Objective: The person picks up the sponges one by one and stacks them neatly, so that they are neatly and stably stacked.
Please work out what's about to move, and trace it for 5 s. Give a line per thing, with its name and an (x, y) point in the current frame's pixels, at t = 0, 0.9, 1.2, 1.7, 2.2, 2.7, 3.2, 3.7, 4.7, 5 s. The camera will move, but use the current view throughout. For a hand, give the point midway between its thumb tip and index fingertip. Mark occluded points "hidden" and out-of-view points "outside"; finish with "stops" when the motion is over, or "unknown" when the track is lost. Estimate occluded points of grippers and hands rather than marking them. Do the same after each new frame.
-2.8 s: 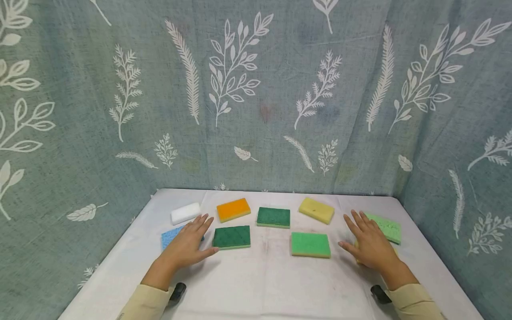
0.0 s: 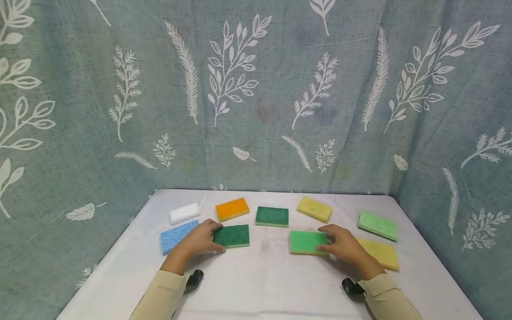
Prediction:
bright green and yellow sponge: (310, 243) (308, 242) (305, 243) (294, 246) (285, 249) (276, 251) (276, 253) (273, 258) stops
dark green and yellow sponge: (231, 236) (232, 235) (234, 236) (241, 234) (258, 234) (263, 236) (267, 241) (271, 241) (272, 246) (272, 246)
left hand: (216, 237) (216, 236) (217, 236) (223, 235) (240, 234) (245, 235) (249, 241) (253, 241) (254, 244) (254, 245)
right hand: (306, 237) (305, 243) (303, 243) (293, 246) (283, 248) (274, 248) stops

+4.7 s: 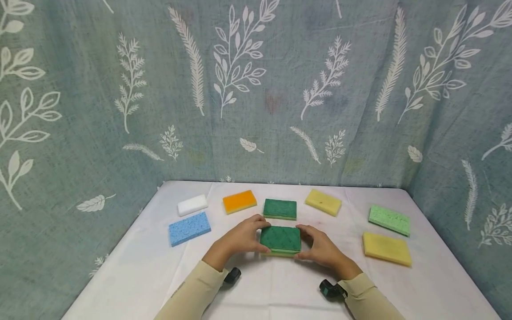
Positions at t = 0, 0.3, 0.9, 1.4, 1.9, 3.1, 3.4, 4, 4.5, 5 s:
left hand: (262, 237) (261, 238) (259, 238) (260, 237) (261, 238) (254, 213) (258, 208) stops

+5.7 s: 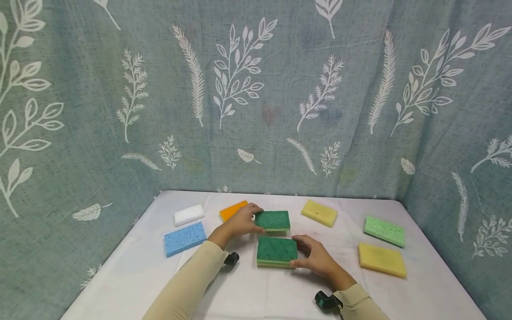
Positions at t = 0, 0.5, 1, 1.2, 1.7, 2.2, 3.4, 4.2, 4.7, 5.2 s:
dark green and yellow sponge: (273, 220) (273, 225) (273, 233) (274, 235) (276, 242) stops
left hand: (256, 220) (256, 224) (255, 232) (257, 234) (259, 240) (260, 244) (260, 245) (252, 243) (230, 239) (202, 236)

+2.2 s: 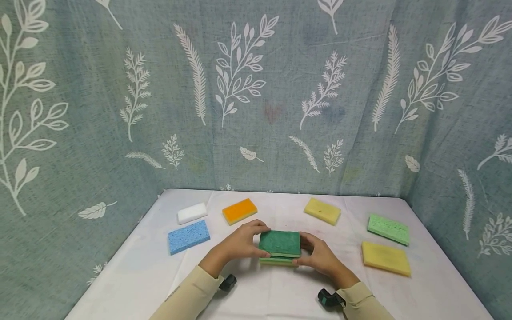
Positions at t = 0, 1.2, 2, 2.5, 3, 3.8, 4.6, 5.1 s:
blue sponge: (189, 237) (189, 237) (189, 237) (189, 237) (189, 237) (190, 236) (191, 235) (200, 232)
left hand: (262, 242) (263, 243) (254, 242) (232, 237) (205, 234) (176, 234) (173, 237) (183, 233)

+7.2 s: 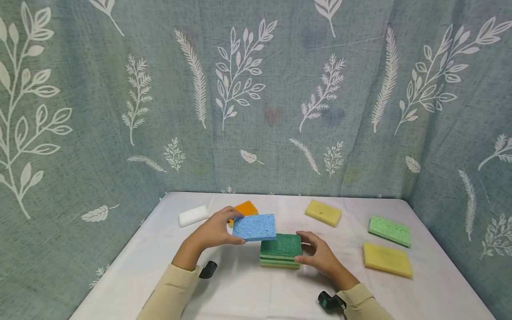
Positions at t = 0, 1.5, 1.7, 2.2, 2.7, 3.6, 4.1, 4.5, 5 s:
blue sponge: (255, 228) (278, 237) stops
left hand: (237, 230) (259, 236) (262, 237) (263, 238) (263, 239) (262, 239) (262, 238) (254, 234) (243, 225)

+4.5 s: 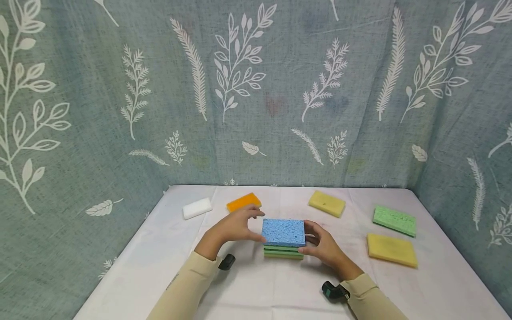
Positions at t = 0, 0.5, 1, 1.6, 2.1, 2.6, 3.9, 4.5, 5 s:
orange and yellow sponge: (244, 203) (244, 203) (244, 203) (244, 205) (244, 205) (246, 208) (258, 208) (270, 214) (278, 222)
left hand: (256, 227) (245, 218) (232, 208) (229, 206) (227, 209) (229, 211) (238, 211) (250, 216) (257, 222)

